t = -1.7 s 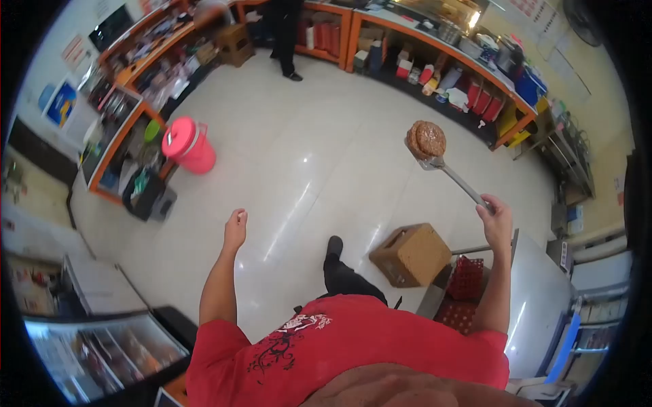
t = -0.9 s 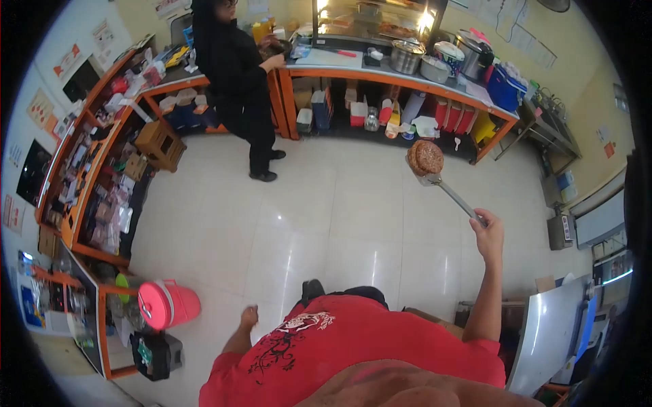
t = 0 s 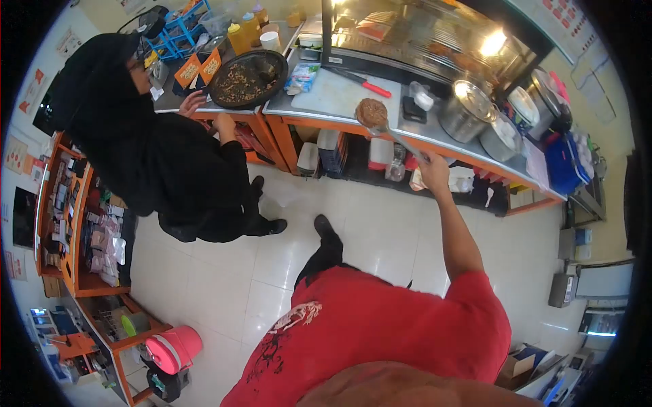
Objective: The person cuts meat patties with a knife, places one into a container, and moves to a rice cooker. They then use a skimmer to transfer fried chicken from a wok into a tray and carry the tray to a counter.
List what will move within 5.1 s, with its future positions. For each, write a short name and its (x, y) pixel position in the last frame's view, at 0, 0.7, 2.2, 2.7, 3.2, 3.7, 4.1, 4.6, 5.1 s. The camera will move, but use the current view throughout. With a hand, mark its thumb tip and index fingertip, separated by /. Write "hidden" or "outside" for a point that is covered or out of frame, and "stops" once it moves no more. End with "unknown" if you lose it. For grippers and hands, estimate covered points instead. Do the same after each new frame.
metal slotted spatula: (395, 137) (376, 90) (353, 60) (377, 69) (351, 80) (340, 86) stops
round brown meat patty: (369, 114) (345, 92) stops
round brown meat patty: (373, 111) (347, 78) (355, 69) (368, 80) (371, 101) stops
left hand: (283, 318)/(282, 320) (284, 218)/(284, 223) (293, 225)/(291, 230) (295, 214)/(295, 218) (304, 206)/(303, 210) (342, 145)/(340, 151) (419, 81)/(416, 78) (424, 74)/(419, 78) (419, 100)/(416, 101)
right hand: (419, 161)/(423, 152) (401, 84)/(400, 81) (374, 52)/(368, 49) (402, 62)/(395, 57) (375, 85)/(372, 86) (362, 93)/(360, 91) (426, 113)/(422, 110) (424, 82)/(422, 76) (410, 89)/(401, 92)

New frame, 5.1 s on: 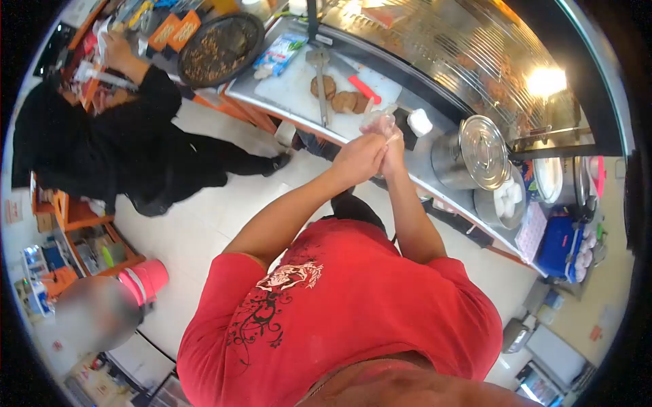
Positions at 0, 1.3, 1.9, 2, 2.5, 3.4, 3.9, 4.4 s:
metal slotted spatula: (321, 83) (321, 83) (317, 76) (305, 72) (304, 78) stops
left hand: (385, 150)/(381, 148) (379, 125)/(381, 119) (239, 114)/(237, 117) (229, 112)/(226, 115) (221, 109)/(219, 114) (214, 109)/(213, 115) (205, 105)/(204, 112) (211, 108)/(210, 115)
right hand: (387, 121)/(374, 121) (405, 74)/(369, 63) (300, 111)/(310, 103) (282, 103)/(289, 98) (316, 87)/(315, 74) (322, 75)/(336, 65) (328, 70)/(335, 75) (319, 76)/(323, 75)

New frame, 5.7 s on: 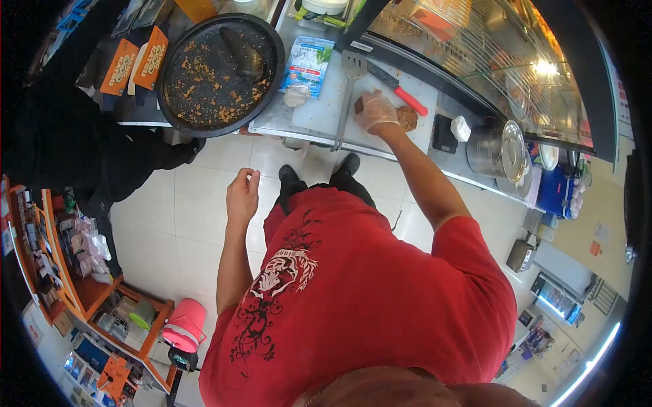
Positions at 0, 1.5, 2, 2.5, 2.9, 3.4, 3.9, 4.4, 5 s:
left hand: (257, 172)/(253, 176) (252, 186)/(247, 188) (273, 170)/(267, 170) (422, 176)/(415, 170) (348, 147)/(341, 146) (332, 156)/(325, 156) (304, 158)/(299, 158) (282, 153)/(276, 152) (294, 150)/(289, 149)
right hand: (358, 114)/(365, 99) (363, 111)/(365, 91) (410, 94)/(416, 82) (423, 118)/(432, 110) (404, 127)/(397, 118) (412, 121)/(400, 111) (410, 131)/(407, 115) (404, 125)/(405, 105) (406, 129)/(398, 114)

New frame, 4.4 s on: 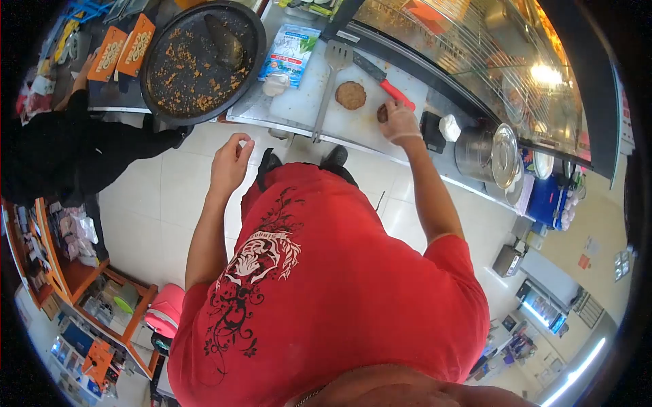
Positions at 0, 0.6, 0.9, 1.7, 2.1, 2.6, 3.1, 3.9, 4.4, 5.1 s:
red-handled knife: (382, 80) (382, 80) (382, 80) (382, 80) (377, 72) (437, 129) (421, 127) (405, 121) (404, 119) (398, 112)
left hand: (252, 144)/(247, 142) (264, 141)/(260, 140) (338, 144)/(329, 133) (433, 149)/(428, 145) (393, 140)/(380, 132) (385, 131)/(400, 104) (402, 132)/(415, 100) (395, 108)/(422, 103) (386, 107)/(409, 99) (384, 100)/(406, 93)
right hand: (386, 119)/(390, 99) (388, 124)/(381, 108) (412, 108)/(418, 89) (435, 88)/(438, 76) (394, 90)/(392, 81) (436, 166)/(441, 159) (426, 152)/(424, 158) (412, 152)/(410, 152) (413, 151)/(412, 151) (405, 145)/(405, 144)

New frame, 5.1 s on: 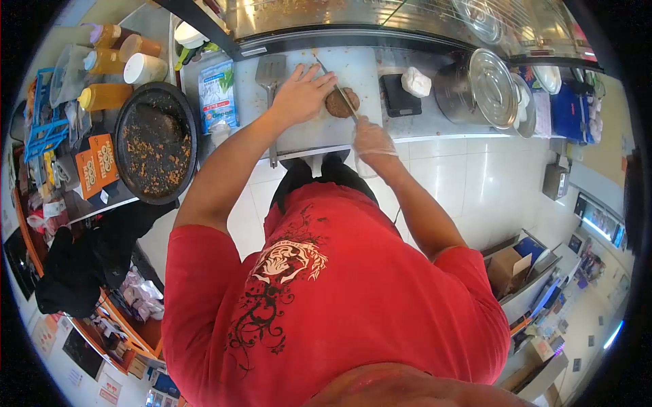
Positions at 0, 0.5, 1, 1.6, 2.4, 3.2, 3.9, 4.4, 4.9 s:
red-handled knife: (343, 97) (342, 99) (336, 100) (334, 95) (329, 97) (328, 119) (378, 113) (391, 103) (391, 98)
left hand: (316, 97)/(335, 77) (317, 98)/(332, 78) (311, 99)/(327, 77) (310, 99)/(325, 75) (306, 105)/(318, 76) (288, 120)/(292, 86) (318, 114)/(326, 110) (328, 115)/(329, 106) (303, 109)/(303, 76)
right hand: (362, 131)/(364, 128) (357, 131)/(359, 127) (352, 131)/(355, 128) (350, 129)/(353, 127) (348, 131)/(351, 129) (345, 154)/(350, 154) (384, 150)/(389, 154) (401, 140)/(406, 143) (404, 134)/(408, 137)

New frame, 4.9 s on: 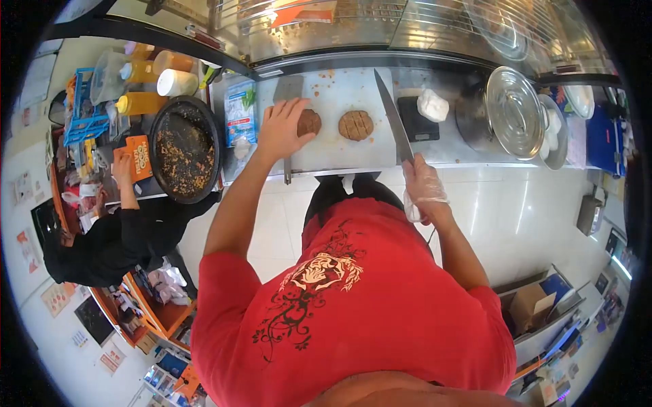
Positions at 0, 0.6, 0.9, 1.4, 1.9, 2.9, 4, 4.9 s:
metal slotted spatula: (288, 94) (288, 94) (288, 94) (288, 94) (288, 94) (288, 94) (288, 94) (253, 126)
red-handled knife: (395, 124) (382, 130) (360, 132) (318, 126) (315, 123) (311, 122) (298, 130) (329, 111)
left hand: (310, 133)/(308, 102) (309, 143)/(322, 114) (299, 144)/(298, 121) (289, 153)/(280, 130) (300, 145)/(293, 117) (288, 131)/(302, 114) (274, 137)/(290, 120) (251, 171)/(242, 160)
right hand: (408, 163)/(415, 165) (390, 170)/(396, 172) (370, 173)/(377, 176) (331, 159)/(339, 160) (328, 154)/(334, 154) (324, 158)/(330, 154) (305, 165)/(314, 158) (355, 139)/(364, 132)

